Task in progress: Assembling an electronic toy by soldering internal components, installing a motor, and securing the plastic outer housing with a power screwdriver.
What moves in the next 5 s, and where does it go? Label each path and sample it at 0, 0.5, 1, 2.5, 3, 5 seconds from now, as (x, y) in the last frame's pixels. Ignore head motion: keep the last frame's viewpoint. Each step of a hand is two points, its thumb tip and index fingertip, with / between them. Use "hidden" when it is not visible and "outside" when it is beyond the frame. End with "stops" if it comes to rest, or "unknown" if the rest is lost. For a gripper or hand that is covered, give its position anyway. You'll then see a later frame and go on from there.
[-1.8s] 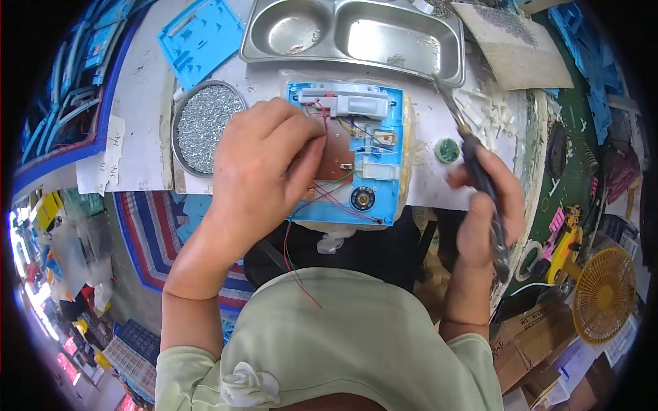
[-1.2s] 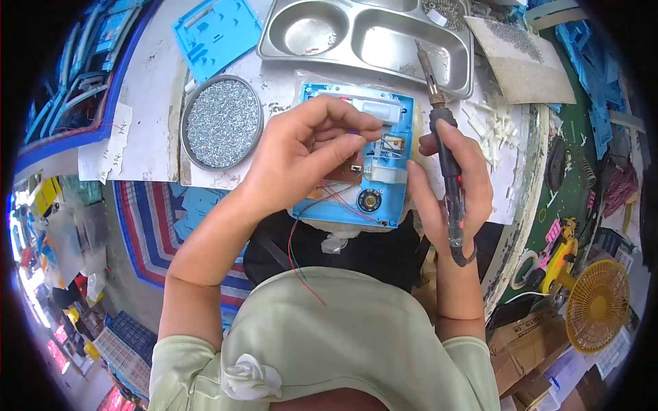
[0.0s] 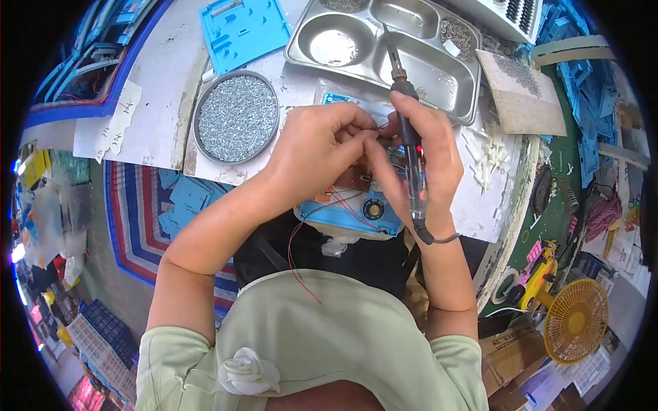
black soldering iron: (408, 123) (412, 122) (420, 133) (431, 203) (438, 209) (434, 192)
right hand: (383, 138)/(392, 95) (384, 132)/(399, 89) (391, 143)/(410, 110) (417, 201)/(426, 189) (423, 210)/(433, 194) (421, 196)/(429, 175)

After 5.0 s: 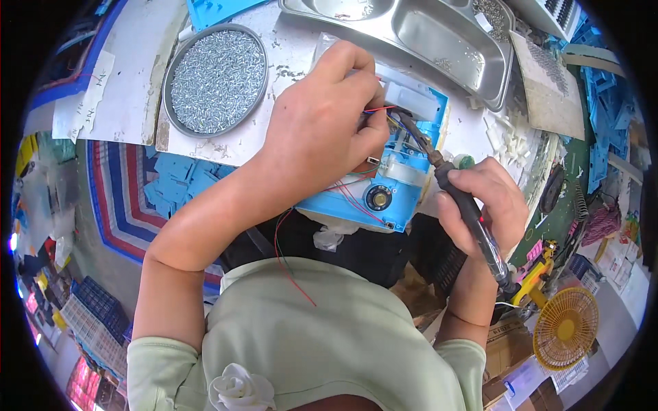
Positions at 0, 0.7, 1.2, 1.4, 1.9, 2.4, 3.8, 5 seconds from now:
black soldering iron: (455, 187) (483, 209) (484, 207) (489, 208) (482, 216) (467, 230) (475, 232) (477, 233)
left hand: (374, 112)/(370, 101) (374, 113)/(368, 101) (393, 137)/(412, 130) (400, 136)/(415, 128) (398, 144)/(411, 139) (396, 145)/(407, 141) stops
right hand: (438, 188)/(454, 168) (464, 211)/(490, 196) (466, 207)/(493, 193) (469, 207)/(497, 194) (464, 216)/(488, 201) (448, 230)/(471, 216) (455, 228)/(479, 220) (457, 229)/(482, 221)

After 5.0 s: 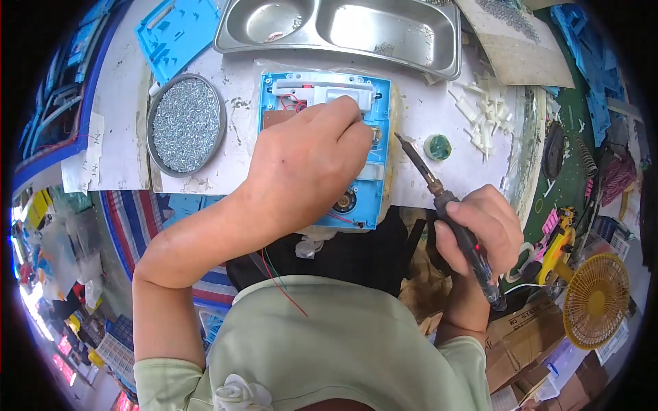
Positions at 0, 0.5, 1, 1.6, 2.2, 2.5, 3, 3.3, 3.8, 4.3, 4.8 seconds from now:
black soldering iron: (454, 216) (456, 216) (457, 217) (470, 215) (386, 130) (386, 134) (447, 244) (428, 237) (423, 231) (436, 234) (436, 236)
left hand: (350, 146)/(358, 139) (346, 156)/(352, 143) (345, 153)/(344, 147) (344, 158)/(358, 149) (340, 158)/(336, 152) (342, 155)/(338, 151) (330, 176)/(338, 169) stops
right hand: (435, 216)/(451, 202) (437, 215)/(454, 202) (441, 214)/(457, 201) (450, 214)/(472, 201) (369, 162)/(376, 106) (365, 161)/(368, 114) (437, 253)/(447, 227) (415, 244)/(417, 221) (411, 238)/(410, 213) (425, 241)/(430, 213) (423, 243)/(428, 216)

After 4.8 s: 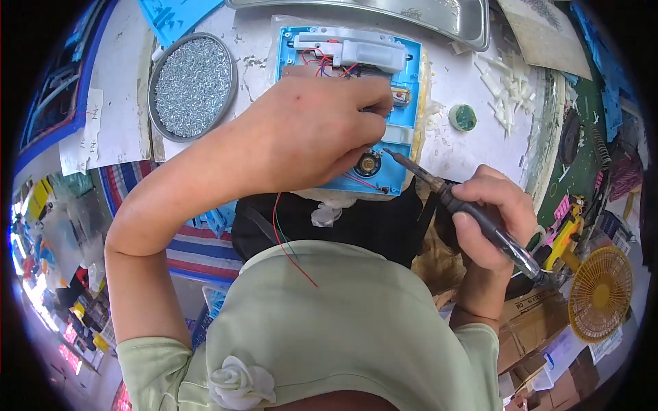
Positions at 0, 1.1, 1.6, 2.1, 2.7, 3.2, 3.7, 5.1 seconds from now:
black soldering iron: (465, 208) (465, 208) (487, 209) (513, 226) (486, 219) (473, 209) (468, 206) (495, 233)
left hand: (354, 141)/(358, 135) (350, 144)/(358, 139) (346, 105)/(362, 98) (350, 144)/(372, 134) (348, 148)/(361, 140) (350, 144)/(356, 138) stops
right hand: (450, 214)/(458, 186) (445, 214)/(451, 187) (450, 212)/(458, 186) (460, 217)/(469, 194) (444, 218)/(452, 195) (437, 212)/(440, 190) (436, 210)/(439, 187) (444, 216)/(452, 191)

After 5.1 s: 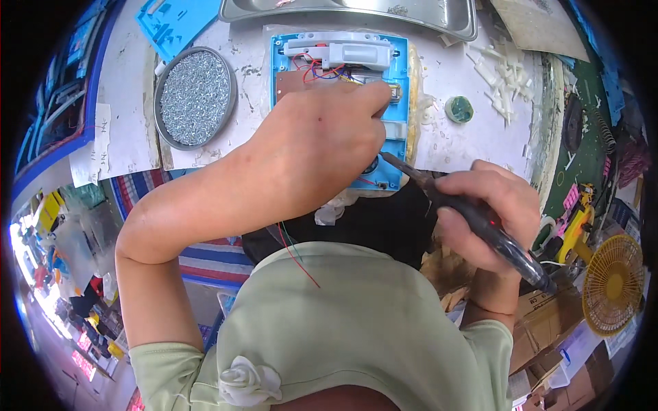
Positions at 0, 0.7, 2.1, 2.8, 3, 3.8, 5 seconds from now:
black soldering iron: (458, 203) (516, 252) (566, 219) (620, 190) (619, 187) (611, 163) (611, 163)
left hand: (350, 146)/(351, 138) (349, 141)/(354, 135) (329, 155)/(348, 142) (322, 153)/(342, 137) (298, 134)/(317, 120) (318, 157)/(331, 144) (339, 111)/(361, 95)
right hand: (443, 209)/(448, 182) (482, 231)/(495, 202) (561, 221)/(572, 200) (615, 173)/(612, 168) (530, 163)/(540, 145) (372, 170)/(387, 163) (396, 92)/(422, 96)

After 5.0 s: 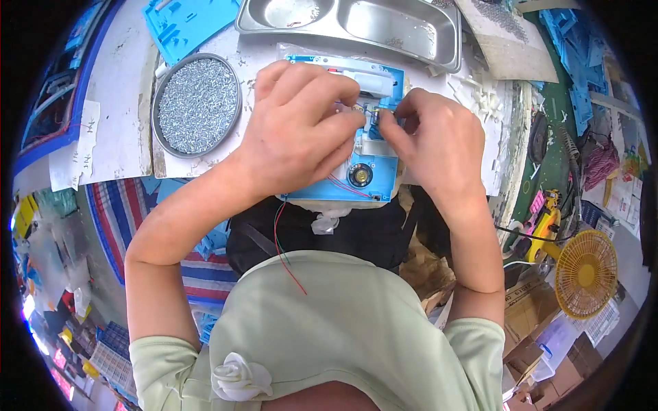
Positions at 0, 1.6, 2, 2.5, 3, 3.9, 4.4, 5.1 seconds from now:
blue plastic back cover: hidden hidden hidden hidden (583, 63) (499, 111) (360, 111) (345, 126)
left hand: (340, 131)/(364, 118) (358, 136)/(378, 116) (349, 140)/(370, 110) (349, 148)/(365, 112) (342, 146)/(356, 112) (347, 102)/(339, 58) (329, 139)/(292, 58) (314, 160)/(285, 88)
right hand: (388, 115)/(409, 119) (397, 116)/(405, 122) (388, 109)/(403, 115) (563, 46)/(563, 48) (590, 53)/(596, 65) (591, 156)/(591, 116) (413, 171)/(440, 122) (388, 169)/(403, 131)

